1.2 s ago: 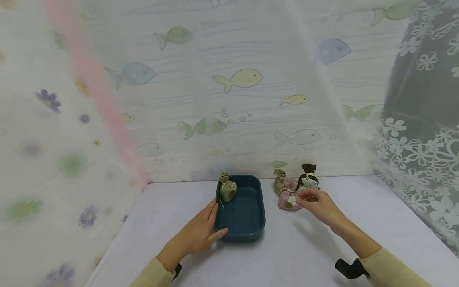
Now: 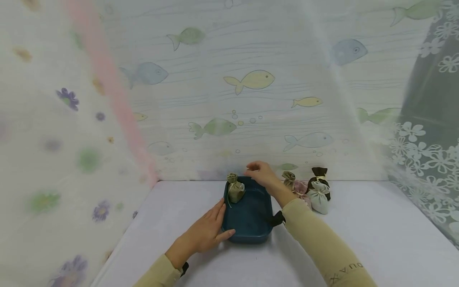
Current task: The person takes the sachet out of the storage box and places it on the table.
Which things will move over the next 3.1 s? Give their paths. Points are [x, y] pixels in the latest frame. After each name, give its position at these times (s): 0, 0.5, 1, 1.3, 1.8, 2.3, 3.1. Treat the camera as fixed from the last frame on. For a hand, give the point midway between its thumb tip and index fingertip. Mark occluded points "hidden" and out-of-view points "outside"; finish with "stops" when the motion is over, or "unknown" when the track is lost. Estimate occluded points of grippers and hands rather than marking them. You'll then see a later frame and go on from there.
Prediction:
olive green sachet with white flower: [236, 190] [236, 190] [236, 192] [237, 193] [240, 187] [251, 184] [290, 209]
right hand: [243, 170] [235, 179] [233, 185] [233, 186] [238, 180] [250, 177] [289, 202]

